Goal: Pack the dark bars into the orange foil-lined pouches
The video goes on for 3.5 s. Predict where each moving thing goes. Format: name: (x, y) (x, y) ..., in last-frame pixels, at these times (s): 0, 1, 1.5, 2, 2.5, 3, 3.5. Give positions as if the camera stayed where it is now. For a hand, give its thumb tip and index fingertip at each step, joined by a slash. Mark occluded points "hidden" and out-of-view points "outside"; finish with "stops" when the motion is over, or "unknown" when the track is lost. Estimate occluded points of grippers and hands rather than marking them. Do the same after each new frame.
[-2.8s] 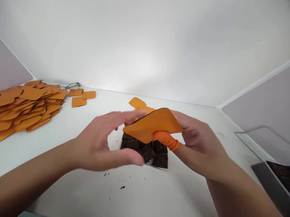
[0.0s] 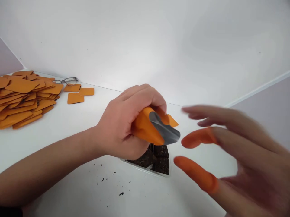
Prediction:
orange foil-lined pouch: (153, 127) (155, 125) (150, 118) (152, 119) (157, 125) (158, 128) (158, 123)
dark square bar: hidden hidden (211, 119) (181, 124) (175, 130) (168, 131) (169, 124)
left hand: (150, 125)/(161, 121) (150, 122)/(160, 114) (138, 119)/(152, 107) (151, 119)/(154, 103) (151, 126)/(160, 110) (149, 127)/(159, 111) (155, 127)/(157, 110)
right hand: (181, 150)/(190, 147) (156, 150)/(182, 159) (212, 114)/(204, 126) (190, 126)/(196, 136) (174, 121)/(183, 141) (170, 129)/(170, 134) (169, 118)/(173, 123)

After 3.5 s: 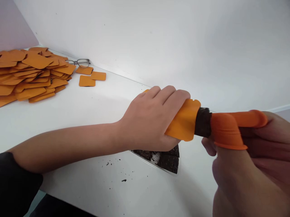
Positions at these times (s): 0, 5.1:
left hand: (177, 124)/(184, 104) (131, 63)/(132, 62)

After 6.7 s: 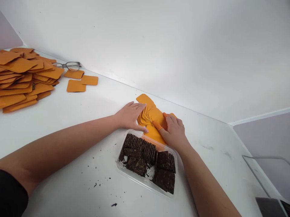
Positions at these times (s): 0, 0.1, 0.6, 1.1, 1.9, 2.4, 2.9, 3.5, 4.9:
stack of empty orange pouches: (150, 116) (150, 117) (155, 118) (154, 119) (156, 114) (149, 111) (159, 113) (144, 107) (144, 107)
orange foil-lined pouch: hidden hidden hidden hidden hidden (169, 115) (218, 147) (183, 94) hidden
left hand: (149, 133)/(147, 106) (149, 131)/(147, 105) (148, 127)/(159, 111) (145, 124)/(154, 116) (148, 116)/(149, 115) (146, 118)/(146, 115) (143, 116)/(146, 117) (141, 107)/(142, 100) unknown
right hand: (154, 122)/(162, 115) (152, 122)/(158, 114) (151, 124)/(163, 109) (154, 125)/(158, 114) (162, 120)/(163, 110) (168, 119)/(166, 118) (211, 152)/(218, 160) (177, 97)/(172, 105) unknown

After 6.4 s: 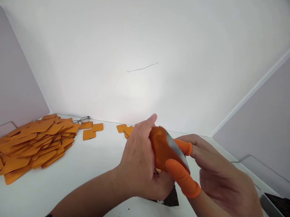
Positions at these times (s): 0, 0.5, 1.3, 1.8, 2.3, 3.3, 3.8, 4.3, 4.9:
orange foil-lined pouch: (166, 151) (173, 166) (166, 172) (172, 156) (158, 153) (154, 149) (153, 146) (153, 150) (149, 148)
left hand: (172, 164)/(158, 116) (170, 175)/(177, 147) (163, 171)/(179, 149) (163, 160)/(172, 139) (156, 162)/(159, 147) (146, 158)/(157, 138) (147, 149)/(159, 134) (146, 149)/(161, 139) (147, 148)/(156, 136)
right hand: (169, 159)/(167, 160) (171, 160)/(196, 181) unknown

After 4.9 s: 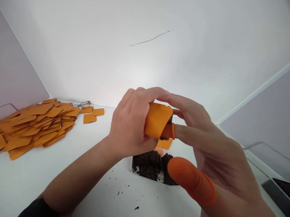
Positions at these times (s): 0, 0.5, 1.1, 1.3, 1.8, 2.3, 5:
orange foil-lined pouch: (159, 121) (162, 129) (159, 129) (163, 133) (159, 130) (155, 136) (166, 136)
left hand: (155, 124)/(171, 105) (163, 130)/(177, 119) (162, 132)/(170, 119) (162, 135)/(173, 122) (167, 133)/(171, 121) (204, 159)/(184, 130) (161, 136)/(185, 126)
right hand: (160, 158)/(161, 149) (174, 157)/(163, 140) (203, 151)/(160, 137) unknown

